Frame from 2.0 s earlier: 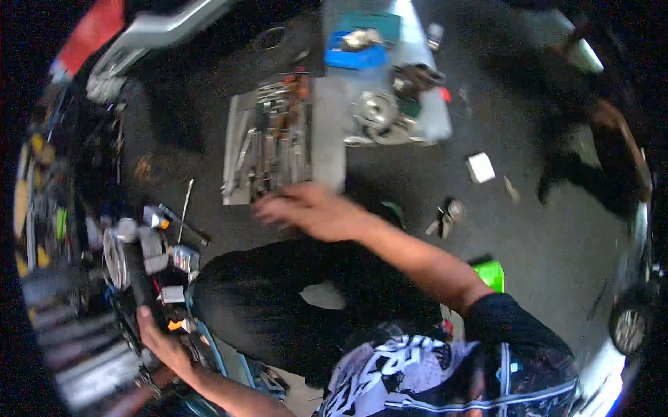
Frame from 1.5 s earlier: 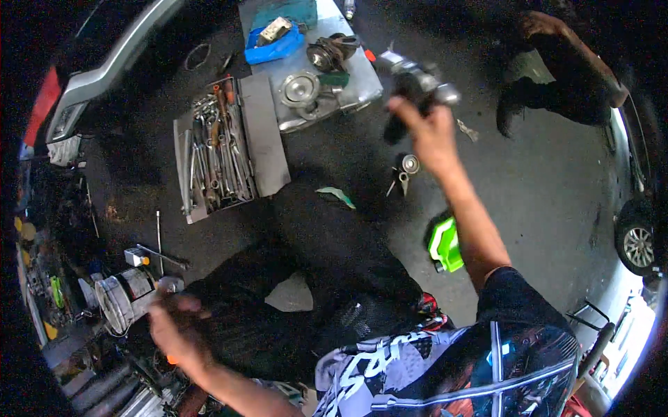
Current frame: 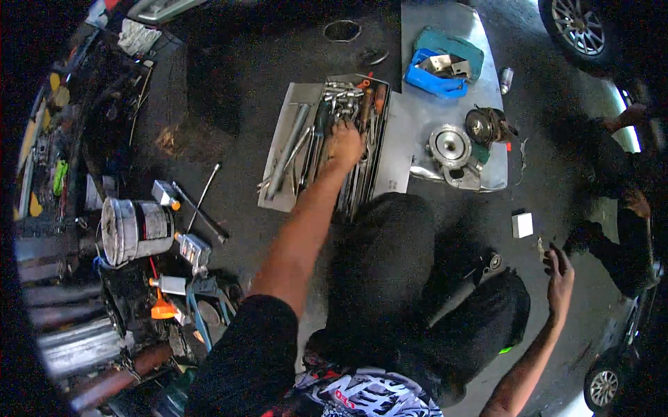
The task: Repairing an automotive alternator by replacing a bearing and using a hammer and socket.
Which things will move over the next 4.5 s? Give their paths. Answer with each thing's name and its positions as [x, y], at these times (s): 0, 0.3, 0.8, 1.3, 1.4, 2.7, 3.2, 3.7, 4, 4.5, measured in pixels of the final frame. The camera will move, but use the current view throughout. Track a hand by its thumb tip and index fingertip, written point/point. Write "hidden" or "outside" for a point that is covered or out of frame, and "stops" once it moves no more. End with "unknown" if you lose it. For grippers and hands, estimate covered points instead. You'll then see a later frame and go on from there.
long screwdriver with a brown handle: [362, 123] [361, 116] [343, 122] [300, 112] [287, 112] [308, 125] [304, 152] [307, 137] [302, 128] [302, 129]
left hand: [366, 136]/[350, 124] [367, 138]/[347, 124] [353, 131]/[342, 127] [314, 106]/[314, 112] [302, 105]/[303, 110] [314, 127]/[302, 119] [318, 140]/[300, 124] [310, 137]/[304, 118] [304, 134]/[296, 120] [339, 178]/[318, 157]
right hand: [554, 254]/[552, 246] [558, 262]/[560, 249] [551, 306]/[556, 295] [553, 291]/[556, 280] [553, 289]/[556, 279] [555, 267]/[556, 261] [564, 235]/[557, 234] [557, 241]/[556, 234] [552, 286]/[552, 276] [546, 288]/[548, 277]

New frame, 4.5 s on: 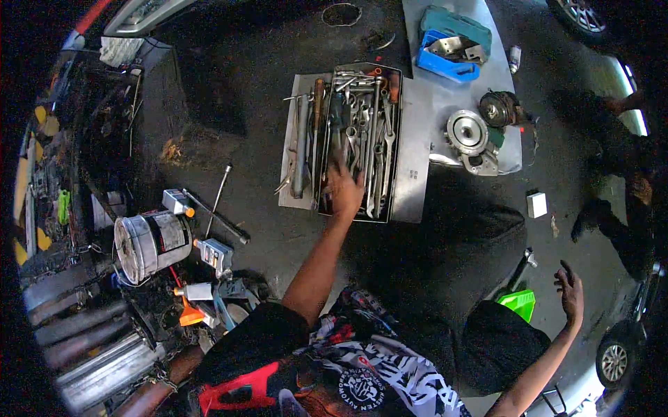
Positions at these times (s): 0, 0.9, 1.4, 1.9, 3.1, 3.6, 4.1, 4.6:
left hand: [360, 172]/[337, 153] [359, 153]/[337, 136] [389, 152]/[378, 130] [353, 136]/[339, 115] [376, 174]/[356, 154] [381, 199]/[379, 186] [335, 192]/[326, 187] [346, 198]/[329, 173]

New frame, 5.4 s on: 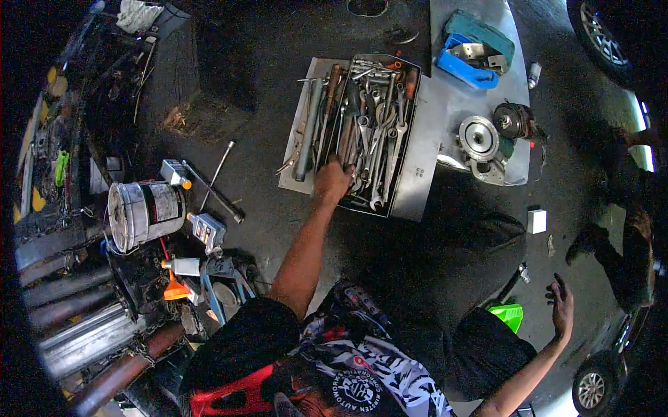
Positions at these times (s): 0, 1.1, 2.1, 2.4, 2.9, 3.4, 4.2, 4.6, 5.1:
left hand: [353, 169]/[337, 161] [344, 176]/[335, 166] [390, 161]/[387, 146] [402, 151]/[405, 131] [368, 149]/[358, 125] [388, 151]/[359, 128] [394, 143]/[359, 119] [388, 144]/[358, 118] [373, 141]/[348, 115]
right hand: [554, 285]/[556, 273] [553, 286]/[553, 276] [551, 287]/[555, 276] [551, 295]/[553, 285] [547, 297]/[550, 286] [545, 287]/[548, 276] [547, 283]/[547, 273] [548, 287]/[549, 276] [548, 295]/[550, 283]

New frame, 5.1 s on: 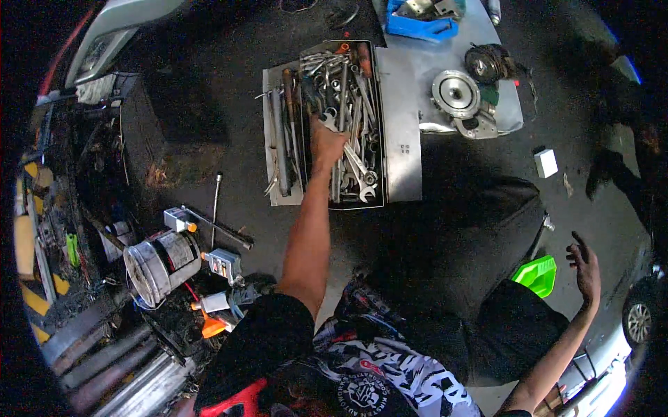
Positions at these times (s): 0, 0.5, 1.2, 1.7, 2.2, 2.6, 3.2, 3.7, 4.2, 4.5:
bunch of steel wrenches and extension bars: [338, 144] [321, 142] [319, 145] [323, 146] [284, 178] [247, 242] [299, 245] [310, 231] stops
left hand: [347, 132]/[314, 115] [325, 133]/[308, 123] [322, 135]/[313, 134] [324, 135]/[321, 130] [285, 163]/[288, 162] [262, 230]/[264, 230] [306, 227]/[282, 235] [322, 215]/[290, 226] [315, 225]/[294, 226] [327, 177]/[309, 160]
right hand: [574, 247]/[575, 232] [574, 248]/[575, 233] [573, 248]/[573, 234] [573, 247]/[574, 233] [573, 237]/[573, 223] [571, 220]/[569, 203] [567, 208]/[564, 193] [571, 224]/[569, 209] [570, 228]/[568, 214] [569, 230]/[568, 216]

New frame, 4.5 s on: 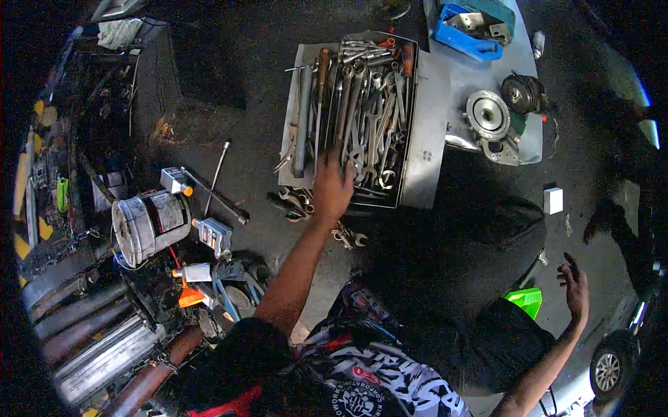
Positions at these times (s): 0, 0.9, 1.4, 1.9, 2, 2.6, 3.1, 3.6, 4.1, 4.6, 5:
pair of large combination wrenches: [344, 117] [338, 120] [320, 117] [303, 145] [296, 147] [294, 210] [314, 214] [317, 215] [332, 212] stops
left hand: [347, 166]/[332, 145] [344, 127]/[336, 123] [329, 110]/[321, 108] [306, 139]/[300, 136] [300, 147]/[294, 143] [294, 200]/[291, 203] [316, 206]/[309, 201] [326, 204]/[318, 203] [385, 141]/[394, 126] [365, 121]/[386, 113] [387, 128]/[400, 120]
right hand: [566, 267]/[567, 254] [565, 278]/[568, 265] [566, 275]/[568, 263] [565, 275]/[567, 262] [565, 273]/[567, 260] [566, 264]/[567, 249] [566, 266]/[567, 253] [565, 267]/[567, 253] [566, 267]/[567, 254] [567, 282]/[569, 269] [567, 280]/[567, 265]

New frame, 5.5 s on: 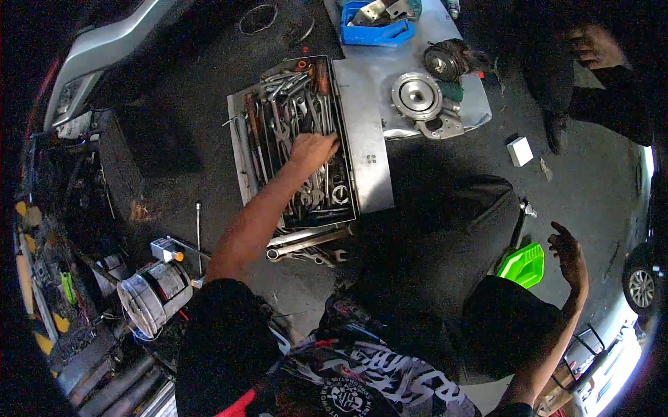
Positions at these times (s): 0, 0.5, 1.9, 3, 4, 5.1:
left hand: [335, 148]/[338, 135] [337, 143]/[332, 124] [334, 147]/[335, 129] [335, 169]/[352, 164] [329, 181]/[346, 167] [275, 95]/[275, 87]
right hand: [556, 239]/[555, 224] [555, 228]/[553, 213] [554, 255]/[553, 240] [547, 252]/[547, 238] [543, 244]/[541, 229] [564, 304]/[562, 301]

